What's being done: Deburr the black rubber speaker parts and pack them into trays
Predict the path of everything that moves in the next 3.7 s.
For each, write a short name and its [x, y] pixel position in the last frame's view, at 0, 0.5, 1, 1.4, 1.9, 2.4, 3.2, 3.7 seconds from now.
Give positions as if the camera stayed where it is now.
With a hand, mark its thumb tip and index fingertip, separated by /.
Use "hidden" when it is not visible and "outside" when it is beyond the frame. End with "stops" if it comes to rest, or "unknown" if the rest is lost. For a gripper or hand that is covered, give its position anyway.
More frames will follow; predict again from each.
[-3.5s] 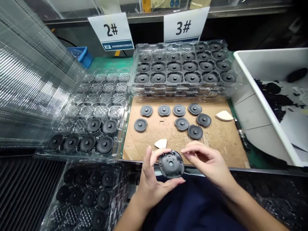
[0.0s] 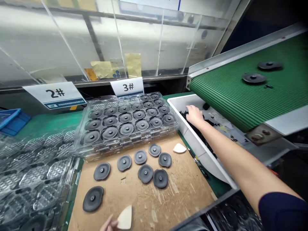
black rubber speaker disc: hidden [183, 110] [174, 133] outside outside outside outside outside
right hand: [182, 113]/[184, 108] [180, 111]/[181, 109] [174, 123]/[166, 131] outside outside outside [142, 218]/[137, 205] outside

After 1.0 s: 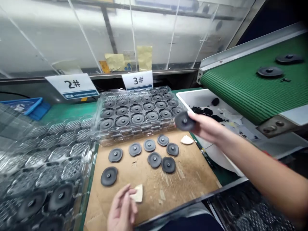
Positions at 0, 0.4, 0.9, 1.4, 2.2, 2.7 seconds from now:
black rubber speaker disc: [184, 121] [153, 229] outside outside [138, 216] outside
left hand: [136, 196]/[137, 188] outside/[149, 205] outside/[137, 222] outside [128, 230]/[133, 202] outside/[104, 218]
right hand: [185, 113]/[177, 120] [151, 210]/[139, 212] [147, 216]/[139, 206] [141, 212]/[142, 212] [152, 193]/[147, 184] [132, 222]/[128, 225]

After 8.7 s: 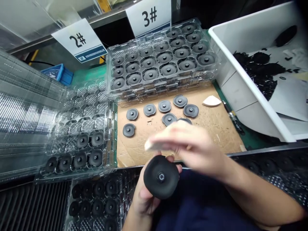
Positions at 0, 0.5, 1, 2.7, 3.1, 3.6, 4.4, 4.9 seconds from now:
black rubber speaker disc: [140, 169] [143, 170] hidden hidden [123, 170] [135, 166] [161, 193] [176, 176]
white wedge sponge: [152, 146] [171, 148] [120, 177] [125, 174] [152, 142] [151, 139] stops
right hand: [165, 145]/[151, 148] [167, 148]/[161, 146] [122, 172]/[117, 175] [131, 167]/[125, 172] [152, 140]/[147, 138] [157, 149]/[160, 157] [171, 202]/[166, 198] [190, 177]/[183, 176]

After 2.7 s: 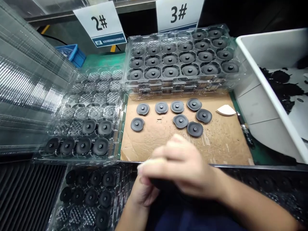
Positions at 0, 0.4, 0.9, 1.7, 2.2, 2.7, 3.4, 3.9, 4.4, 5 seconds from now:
black rubber speaker disc: hidden [139, 163] [151, 161] [182, 194] [197, 179] [257, 191] hidden hidden hidden hidden
black rubber speaker disc: hidden hidden hidden hidden hidden outside outside outside outside [273, 141]
white wedge sponge: [141, 168] [160, 140] [159, 137] stops
right hand: [160, 161]/[147, 165] [162, 138]/[157, 135] [169, 148]/[171, 157] [196, 205]/[189, 199] [215, 182]/[203, 179] [261, 183]/[257, 189] outside unknown

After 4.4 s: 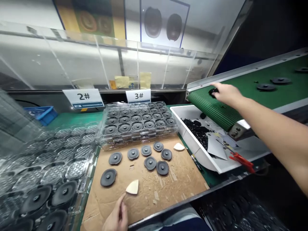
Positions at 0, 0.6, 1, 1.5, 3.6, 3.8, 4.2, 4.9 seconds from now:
black rubber speaker disc: [214, 92] [191, 162] outside outside [149, 230] [147, 218] [138, 199] [148, 187]
white wedge sponge: [133, 187] [133, 187] [133, 187] [133, 187] [132, 202] [154, 184] [154, 194] [140, 189]
left hand: [124, 204]/[125, 196] outside outside outside/[114, 219] [146, 209]/[151, 189] [146, 209]/[145, 187] [128, 197]/[135, 185] [147, 193]/[144, 180]
right hand: [211, 82]/[207, 86] outside outside [141, 194]/[136, 183] [149, 186]/[137, 189] [153, 179]/[146, 177] [153, 196]/[149, 187] [152, 181]/[144, 179]

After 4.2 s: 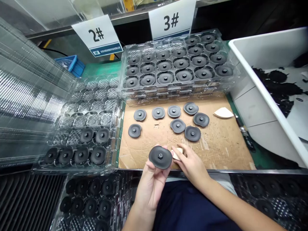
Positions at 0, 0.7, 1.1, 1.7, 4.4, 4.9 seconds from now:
black rubber speaker disc: [160, 157] [174, 151] [174, 165] hidden [173, 173] [170, 170]
white wedge sponge: [177, 153] [165, 159] [178, 181] [170, 179] hidden [167, 158]
left hand: [149, 161]/[157, 148] [172, 167]/[169, 148] [174, 183]/[167, 148] unknown
right hand: [175, 157]/[172, 147] [182, 160]/[170, 153] [177, 176]/[166, 177] [188, 183]/[173, 178] [184, 157]/[177, 156] [176, 168]/[163, 168]

